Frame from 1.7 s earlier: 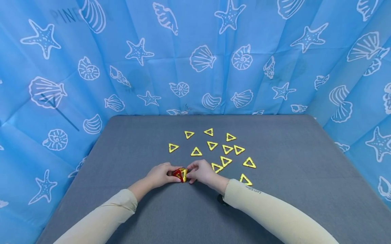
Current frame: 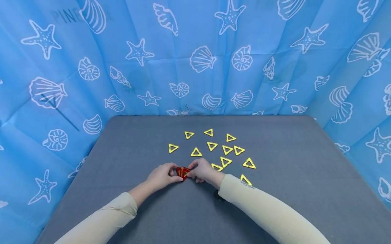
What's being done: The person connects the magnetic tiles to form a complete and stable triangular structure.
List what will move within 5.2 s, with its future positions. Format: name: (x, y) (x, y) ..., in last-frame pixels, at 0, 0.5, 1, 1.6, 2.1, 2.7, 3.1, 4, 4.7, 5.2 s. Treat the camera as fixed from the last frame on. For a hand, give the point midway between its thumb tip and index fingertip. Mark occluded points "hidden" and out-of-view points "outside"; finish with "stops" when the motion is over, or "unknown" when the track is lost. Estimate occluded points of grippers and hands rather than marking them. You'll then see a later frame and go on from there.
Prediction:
red magnetic tile pyramid: (182, 173) (182, 173) (182, 173) (181, 173) (181, 173) (181, 172) (178, 172) (150, 165) (150, 168) (151, 169)
left hand: (185, 174) (185, 174) (184, 174) (184, 175) (184, 175) (184, 175) (181, 173) (153, 167) (152, 170) (150, 163)
right hand: (190, 173) (191, 173) (191, 175) (189, 175) (189, 176) (187, 173) (185, 171) (158, 165) (157, 168) (167, 161)

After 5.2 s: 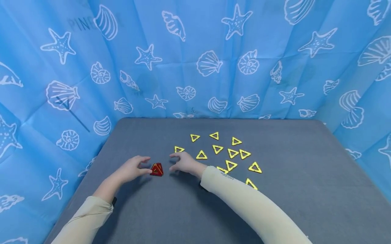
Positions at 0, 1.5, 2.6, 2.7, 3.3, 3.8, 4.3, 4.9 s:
yellow and red triangular tile: (179, 150) (179, 150) (182, 151) (183, 152) (198, 166) (193, 180) (196, 185) (199, 186)
yellow and red triangular tile: (202, 156) (202, 156) (205, 157) (205, 156) (209, 157) (217, 171) (212, 180) (210, 181)
left hand: (156, 164) (185, 146) (186, 150) (187, 151) (203, 166) (201, 180) (201, 185) (202, 186)
right hand: (173, 163) (206, 154) (209, 157) (210, 156) (213, 156) (221, 169) (217, 179) (215, 181)

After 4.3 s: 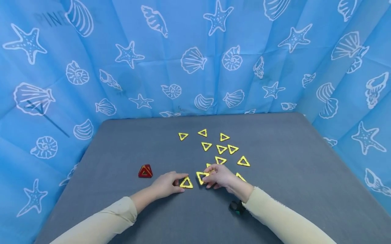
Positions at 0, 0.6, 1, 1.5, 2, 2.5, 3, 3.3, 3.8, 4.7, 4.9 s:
yellow and red triangular tile: (186, 183) (189, 184) (189, 184) (189, 184) (190, 189) (190, 193) (190, 193) (190, 192) (190, 192) (189, 189) (189, 189)
yellow and red triangular tile: (202, 177) (200, 179) (198, 178) (196, 178) (194, 180) (191, 182) (190, 182) (190, 182) (190, 181) stops
right hand: (207, 176) (205, 178) (203, 177) (200, 177) (199, 176) (195, 176) (221, 165) (234, 171) (241, 178) (243, 183) (245, 182)

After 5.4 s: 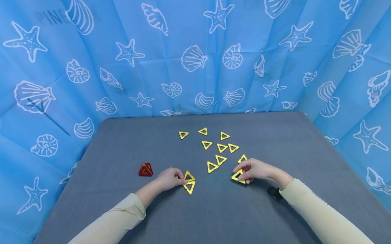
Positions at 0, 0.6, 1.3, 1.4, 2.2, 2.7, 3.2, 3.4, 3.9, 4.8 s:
yellow and red triangular tile: (239, 177) (216, 177) (202, 184) (200, 185) (198, 182) (197, 179) (197, 178) (196, 178) (195, 177) (192, 178)
right hand: (240, 176) (220, 176) (207, 182) (205, 183) (202, 182) (202, 177) (201, 178) (201, 178) (199, 176) (195, 178)

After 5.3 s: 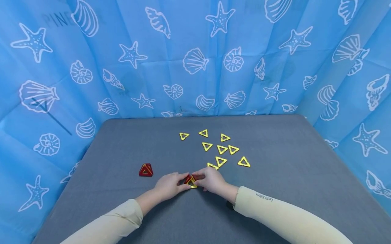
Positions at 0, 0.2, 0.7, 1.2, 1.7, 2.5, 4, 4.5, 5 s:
right hand: (196, 180) (196, 180) (195, 180) (196, 182) (196, 183) (197, 180) (218, 165) (212, 168) (213, 168)

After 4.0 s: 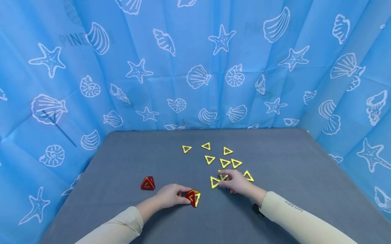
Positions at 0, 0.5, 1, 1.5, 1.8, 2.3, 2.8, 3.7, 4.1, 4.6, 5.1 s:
yellow and red triangular tile: (214, 182) (214, 182) (214, 181) (214, 183) (215, 184) (210, 188) (207, 189) (204, 192) (204, 192) (201, 192) (200, 192)
right hand: (221, 178) (215, 180) (215, 181) (217, 184) (215, 184) (213, 186) (211, 189) (206, 193) (206, 193) (203, 192) (201, 192)

